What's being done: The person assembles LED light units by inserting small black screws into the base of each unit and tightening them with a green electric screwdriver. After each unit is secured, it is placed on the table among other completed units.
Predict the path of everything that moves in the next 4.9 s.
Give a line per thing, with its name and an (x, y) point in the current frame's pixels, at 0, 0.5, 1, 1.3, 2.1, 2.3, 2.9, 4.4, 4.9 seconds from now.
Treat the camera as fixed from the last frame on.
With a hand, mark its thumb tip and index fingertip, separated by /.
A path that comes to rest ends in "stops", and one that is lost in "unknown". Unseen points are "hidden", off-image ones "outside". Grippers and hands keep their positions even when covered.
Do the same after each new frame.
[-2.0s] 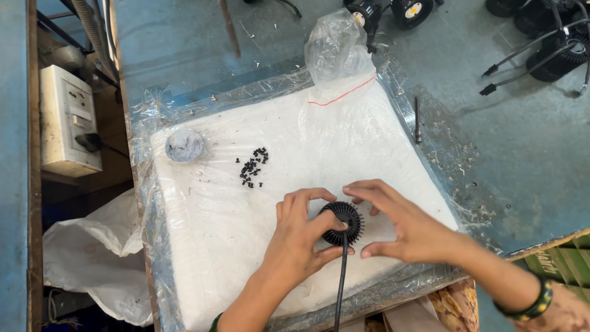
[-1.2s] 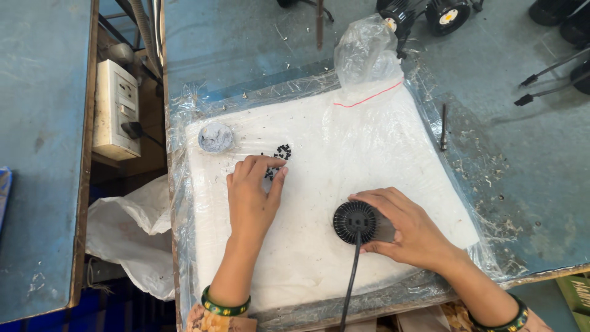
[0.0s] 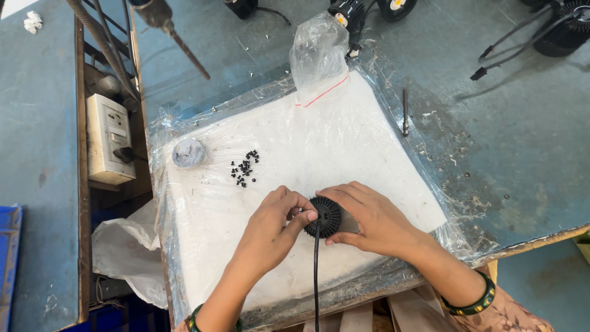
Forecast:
black finned LED light unit with cable: (324, 217) (324, 218) (321, 220) (326, 217) (340, 215) (337, 216) (344, 216) (368, 225) (370, 228)
green electric screwdriver: (155, 13) (155, 13) (155, 13) (155, 13) hidden hidden (439, 184) hidden hidden
left hand: (314, 214)/(308, 215) (315, 218)/(308, 212) (319, 221)/(314, 205) (328, 215)/(322, 201) (343, 214)/(348, 207) (339, 218)/(355, 200) (349, 245)/(356, 197) (380, 253)/(369, 203) (380, 256)/(370, 204)
right hand: (327, 249)/(321, 193) (326, 251)/(321, 195) (327, 251)/(323, 198) (345, 218)/(332, 163) unknown

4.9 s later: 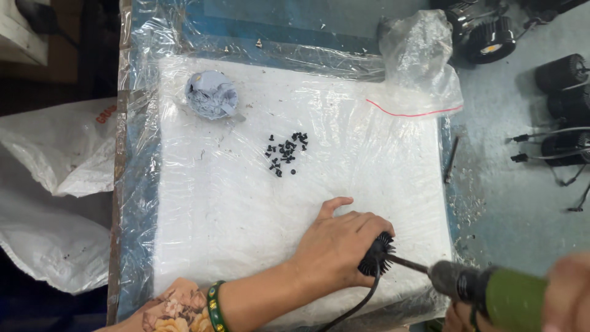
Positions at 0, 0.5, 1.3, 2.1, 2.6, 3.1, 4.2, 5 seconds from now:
black finned LED light unit with cable: (375, 255) (374, 254) (363, 245) (359, 247) (372, 250) (368, 253) (354, 242) (323, 236)
left hand: (374, 283)/(387, 234) (373, 283)/(387, 235) (360, 270)/(369, 222) (344, 268)/(366, 221) (365, 277)/(362, 210) (357, 276)/(374, 224) (337, 262)/(350, 208) (290, 202)/(289, 188)

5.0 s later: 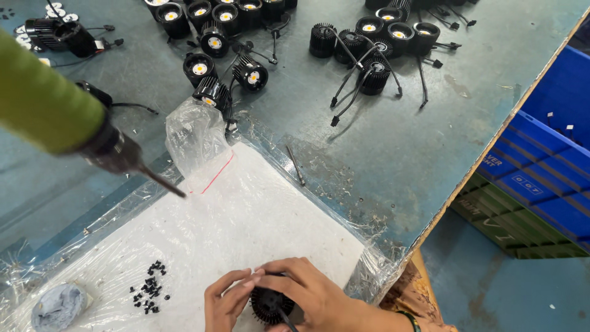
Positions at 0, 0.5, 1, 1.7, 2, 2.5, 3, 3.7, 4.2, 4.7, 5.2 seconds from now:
black finned LED light unit with cable: (273, 301) (375, 157) (405, 71) (415, 60) stops
black finned LED light unit with cable: (250, 74) (250, 74) (250, 74) (250, 74) (250, 74) (287, 94) (301, 193) (257, 312) (259, 289) (261, 289) (252, 297)
left hand: (250, 287)/(248, 272) (282, 308)/(273, 278) (278, 301)/(270, 280) (292, 298)/(287, 278) (297, 292)/(290, 275) (287, 285)/(283, 268) (267, 276)/(265, 253) (242, 277)/(258, 261) (249, 278)/(258, 262) (248, 277)/(256, 259) (242, 283)/(242, 262)
right hand: (271, 327)/(259, 280) (363, 175)/(376, 136) (407, 82)/(419, 60) (312, 69)/(306, 47) (244, 76)/(244, 43) (280, 93)/(283, 74) (333, 187)/(317, 144) outside/(276, 269) (302, 294)/(286, 257) outside (286, 290)/(282, 279)

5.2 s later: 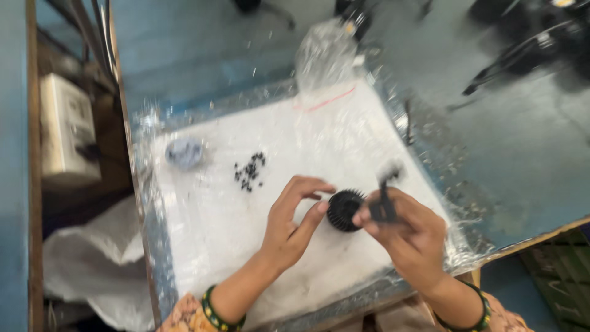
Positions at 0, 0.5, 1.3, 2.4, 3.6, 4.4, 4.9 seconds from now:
black finned LED light unit with cable: (348, 210) (354, 212) (355, 212) (352, 215) (358, 216) stops
left hand: (325, 201)/(331, 184) (376, 167)/(382, 142) (370, 156)/(370, 135) (380, 173)/(377, 163) (385, 180)/(382, 177) (383, 184)/(378, 168) (395, 172)/(388, 155)
right hand: (361, 225)/(361, 215) (359, 185)/(361, 172) outside (372, 195)/(393, 164) (399, 188)/(390, 163) (401, 172)/(374, 158) (388, 184)/(382, 148)

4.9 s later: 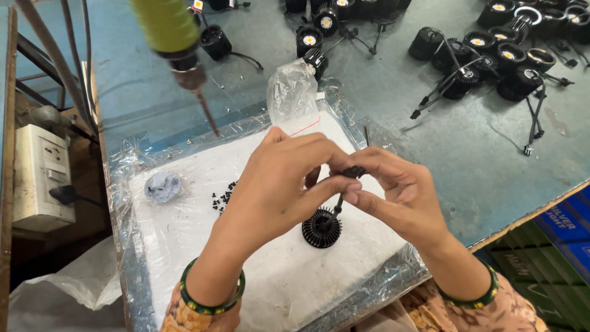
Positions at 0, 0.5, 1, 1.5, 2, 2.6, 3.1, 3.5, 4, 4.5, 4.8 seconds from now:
left hand: (351, 187)/(344, 173) (348, 188)/(353, 179) (364, 202)/(353, 188) (358, 203)/(352, 192) (358, 208)/(348, 197) (365, 234)/(357, 213) (313, 241)/(311, 216) (315, 244)/(312, 219) (321, 253)/(316, 223) (320, 247)/(312, 216) (283, 225)/(275, 201)
right hand: (350, 199)/(342, 168) (349, 225)/(360, 201) (348, 243)/(343, 223) (350, 250)/(355, 235) (365, 252)/(353, 237) (357, 251)/(347, 216) (330, 255)/(328, 232) (330, 259)/(327, 237) (333, 260)/(332, 244) (331, 259)/(327, 239) (334, 261)/(335, 216)

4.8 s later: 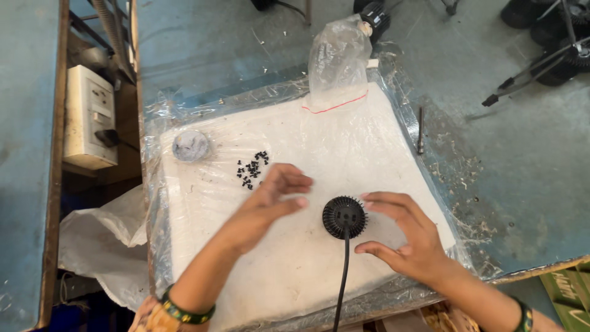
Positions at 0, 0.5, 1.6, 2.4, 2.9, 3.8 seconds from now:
black finned LED light unit with cable: (344, 218) (338, 217) (328, 222) (322, 222) (332, 224) (339, 206)
green electric screwdriver: (308, 12) (308, 12) (308, 12) (308, 12) (308, 12) outside
small black screw: hidden (254, 185) (328, 222) hidden hidden hidden
left hand: (306, 204)/(302, 177) (251, 188)/(248, 181) (319, 223)/(320, 217) (323, 221)/(321, 192) (332, 229)/(326, 199) (344, 230)/(351, 189)
right hand: (354, 251)/(364, 206) (335, 244)/(339, 190) (322, 253)/(329, 196) (322, 254)/(325, 195) (331, 256)/(334, 199) outside

